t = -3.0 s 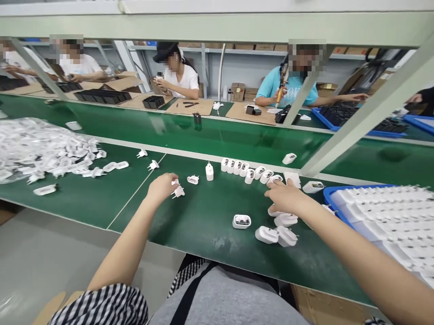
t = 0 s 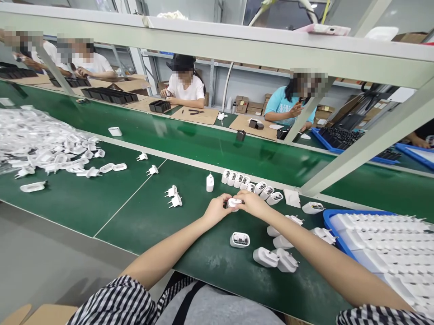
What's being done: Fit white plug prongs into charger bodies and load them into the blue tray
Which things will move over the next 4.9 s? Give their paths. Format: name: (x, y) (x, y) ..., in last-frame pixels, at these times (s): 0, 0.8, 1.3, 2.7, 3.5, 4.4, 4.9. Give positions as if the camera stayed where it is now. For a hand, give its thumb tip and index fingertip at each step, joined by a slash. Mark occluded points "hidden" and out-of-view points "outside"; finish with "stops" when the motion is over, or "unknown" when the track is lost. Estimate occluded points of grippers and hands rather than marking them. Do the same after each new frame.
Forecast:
white charger body: (234, 204) (233, 203) (262, 229) (267, 233) (277, 221) (295, 223) hidden
bunch of white chargers: (283, 244) (283, 244) (283, 244) (284, 242) (281, 241) (303, 249) outside
left hand: (236, 208)/(234, 199) (233, 209)/(229, 207) (260, 232)/(262, 227) (273, 243)/(285, 227) (269, 230)/(279, 217) (279, 255)/(307, 215) outside
right hand: (236, 205)/(233, 201) (239, 208)/(236, 201) (299, 288)/(301, 259) (278, 266)/(302, 226) (272, 261)/(301, 227) (283, 269)/(314, 223) outside

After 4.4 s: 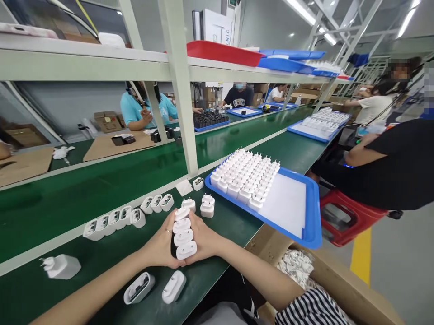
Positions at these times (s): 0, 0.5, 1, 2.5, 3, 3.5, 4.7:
bunch of white chargers: (184, 237) (299, 180) (285, 177) (283, 177) (280, 178) (274, 178) (274, 178)
assembled white charger: hidden hidden hidden hidden hidden (239, 222) (226, 233)
white charger body: hidden hidden hidden hidden hidden (114, 196) (140, 242)
left hand: (181, 257)/(176, 205) (288, 193)/(301, 166) (276, 182)/(278, 177) unknown
right hand: (184, 268)/(185, 207) (285, 192)/(292, 168) (279, 183)/(289, 168) (282, 166)/(281, 164) unknown

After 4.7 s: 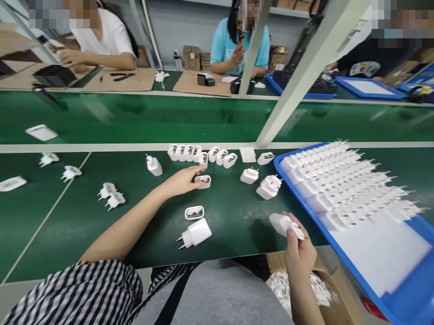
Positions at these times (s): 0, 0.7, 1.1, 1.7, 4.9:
assembled white charger: (197, 233) (198, 233) (237, 231) (261, 232) hidden
assembled white charger: (285, 226) (267, 220) (264, 219) (265, 217) hidden
left hand: (204, 181)/(206, 167) (197, 246)/(196, 222) (229, 239)/(233, 225) (261, 246)/(258, 205) (369, 264)/(369, 257)
right hand: (281, 221)/(276, 211) (267, 221)/(266, 212) (262, 226)/(273, 212) (252, 231)/(278, 212) (417, 218)/(407, 215)

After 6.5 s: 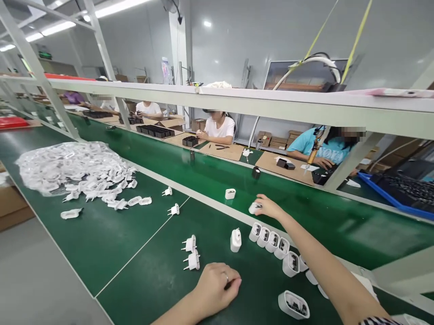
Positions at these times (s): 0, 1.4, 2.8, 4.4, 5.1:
white charger body: (256, 208) outside outside outside outside
white plug prong cap: (174, 210) (290, 305) outside hidden hidden
white plug prong cap: (193, 261) (193, 261) (193, 261) (189, 255) outside
left hand: (237, 278)/(239, 284) (315, 287)/(311, 293) outside (205, 279)/(207, 261) outside
right hand: (257, 214)/(254, 207) outside/(367, 324) outside/(347, 324) outside/(357, 323) outside

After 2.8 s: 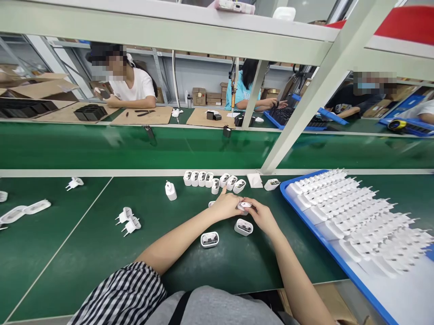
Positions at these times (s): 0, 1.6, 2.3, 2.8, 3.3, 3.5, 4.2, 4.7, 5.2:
white plug prong cap: (132, 226) (124, 225) (239, 226) (253, 224) (254, 221) (248, 222) (248, 225) (248, 225) (255, 221)
left hand: (246, 212)/(243, 204) (141, 231)/(141, 219) (242, 223)/(245, 223) (248, 215)/(256, 217) (241, 236)/(244, 220) (243, 234)/(246, 219) (243, 233)/(245, 224) (242, 232)/(245, 223) (252, 235)/(258, 218)
right hand: (247, 206)/(240, 200) (244, 204)/(247, 197) (244, 238)/(230, 225) (260, 233)/(244, 227) (255, 223)/(255, 221) (255, 220)/(252, 222) (248, 229)/(246, 221) (250, 228)/(246, 221) (251, 225)/(255, 213)

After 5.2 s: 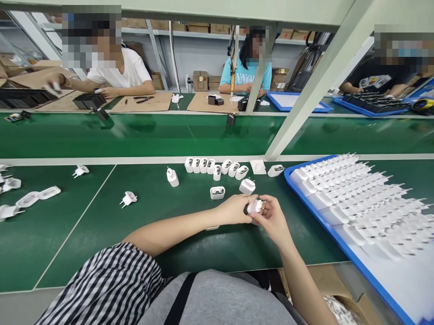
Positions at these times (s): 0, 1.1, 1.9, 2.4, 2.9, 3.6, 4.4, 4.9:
white charger body: (250, 210) (259, 218) (259, 218) (257, 220) (278, 203) stops
white plug prong cap: (256, 206) (260, 214) (260, 216) (260, 217) hidden hidden hidden hidden
white plug prong cap: (129, 199) (129, 199) (129, 199) (129, 199) (161, 208) (212, 223) (216, 218) (216, 218)
left hand: (253, 219)/(260, 203) (257, 222)/(253, 214) (252, 227)/(252, 216) (256, 222)/(252, 220) (140, 199)/(141, 193) (197, 228)/(204, 224) (211, 229)/(209, 222) (209, 239)/(207, 225)
right hand: (252, 210)/(257, 198) (260, 219)/(256, 211) (261, 221)/(258, 221) (259, 221)/(255, 218) (283, 204)/(288, 186) (213, 231)/(205, 226) (214, 225)/(209, 220) (214, 226)/(210, 225)

